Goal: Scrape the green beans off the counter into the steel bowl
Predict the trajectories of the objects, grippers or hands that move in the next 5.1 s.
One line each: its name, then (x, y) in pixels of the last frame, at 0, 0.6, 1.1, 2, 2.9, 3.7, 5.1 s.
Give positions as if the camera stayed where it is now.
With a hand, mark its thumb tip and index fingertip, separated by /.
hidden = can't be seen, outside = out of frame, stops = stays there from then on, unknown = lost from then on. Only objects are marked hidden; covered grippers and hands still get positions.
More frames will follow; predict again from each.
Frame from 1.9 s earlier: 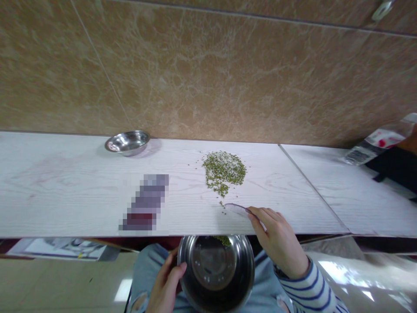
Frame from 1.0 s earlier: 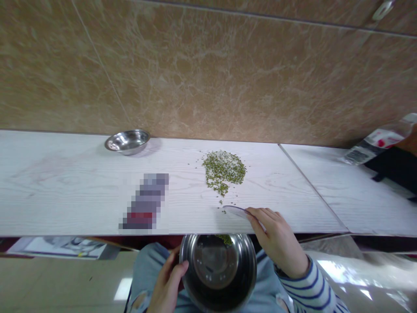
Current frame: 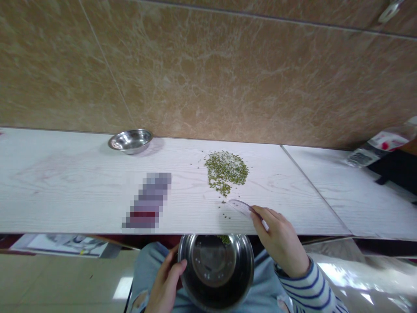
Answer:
large steel bowl: (216, 270) (216, 270) (216, 270) (212, 269) (212, 269) (221, 271) (225, 270)
thin metal knife: (241, 206) (240, 204) (239, 204) (231, 198) (214, 209) (222, 216) (256, 204)
left hand: (181, 256)/(183, 245) (182, 256)/(183, 245) (181, 256)/(183, 246) (178, 255)/(180, 245) (177, 257)/(179, 246) (188, 257)/(189, 245) (191, 254)/(193, 243)
right hand: (254, 213)/(248, 210) (253, 211)/(247, 208) (252, 212)/(246, 209) (242, 202)/(235, 200) (226, 208)/(221, 208) (236, 222)/(230, 220) (271, 210)/(264, 206)

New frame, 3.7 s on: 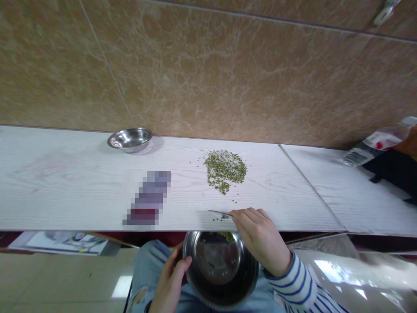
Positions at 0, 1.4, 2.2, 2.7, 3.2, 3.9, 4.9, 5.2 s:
thin metal knife: (221, 213) (254, 201) (250, 202) (250, 205) (248, 202) (241, 206) (229, 231) (244, 207)
right hand: (235, 218)/(228, 217) (269, 207)/(262, 203) (265, 207)/(258, 204) (266, 210)/(259, 208) (261, 206)/(256, 204) (255, 210)/(249, 208) (245, 234)/(235, 233) (256, 210)/(250, 208)

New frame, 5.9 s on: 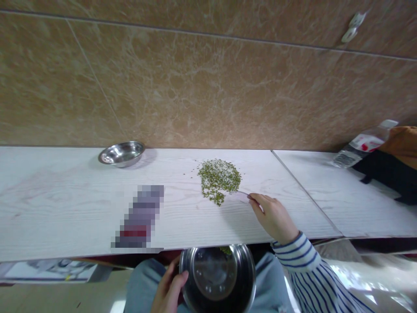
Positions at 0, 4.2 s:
thin metal knife: (241, 196) (218, 184)
right hand: (252, 201)/(247, 199) (224, 187)/(219, 185)

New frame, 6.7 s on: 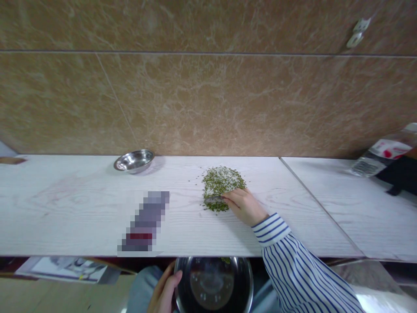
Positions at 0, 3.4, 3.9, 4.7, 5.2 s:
thin metal knife: (216, 199) (221, 198) (219, 203) (216, 206) (215, 209)
right hand: (225, 200)/(220, 198) (229, 201)/(225, 199) (227, 205)/(223, 202) (226, 209)/(221, 206) (225, 211)/(220, 209)

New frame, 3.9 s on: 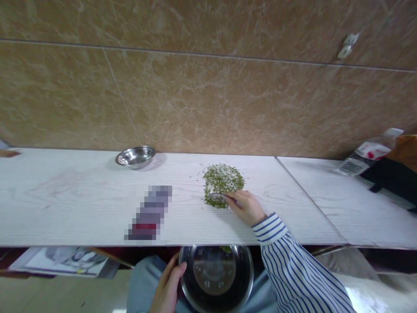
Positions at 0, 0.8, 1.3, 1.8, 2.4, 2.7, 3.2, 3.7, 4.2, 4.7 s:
thin metal knife: (220, 197) (217, 199) (217, 202) (219, 202) (217, 205) (216, 212) (217, 216) (212, 216) (212, 218) (213, 219)
left hand: (181, 259)/(185, 251) (184, 260)/(185, 252) (184, 257)/(184, 251) (174, 267)/(176, 258) (183, 269)/(181, 257) (182, 263)/(181, 253) (183, 263)/(181, 253) unknown
right hand: (228, 199)/(223, 196) (227, 202)/(222, 200) (226, 204)/(221, 202) (229, 205)/(224, 202) (228, 210)/(223, 207) (226, 215)/(221, 211) (228, 220)/(222, 216) (224, 219)/(218, 217) (225, 224)/(218, 221) (224, 225)/(218, 222)

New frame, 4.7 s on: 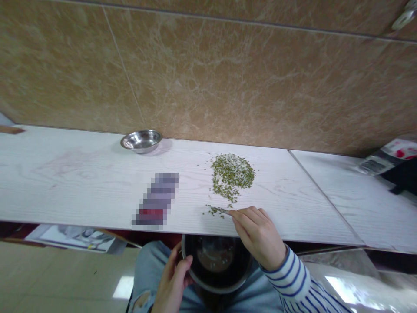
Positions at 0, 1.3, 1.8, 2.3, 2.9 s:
right hand: (235, 218)/(228, 214) (241, 224)/(233, 219) (239, 223)/(231, 219) stops

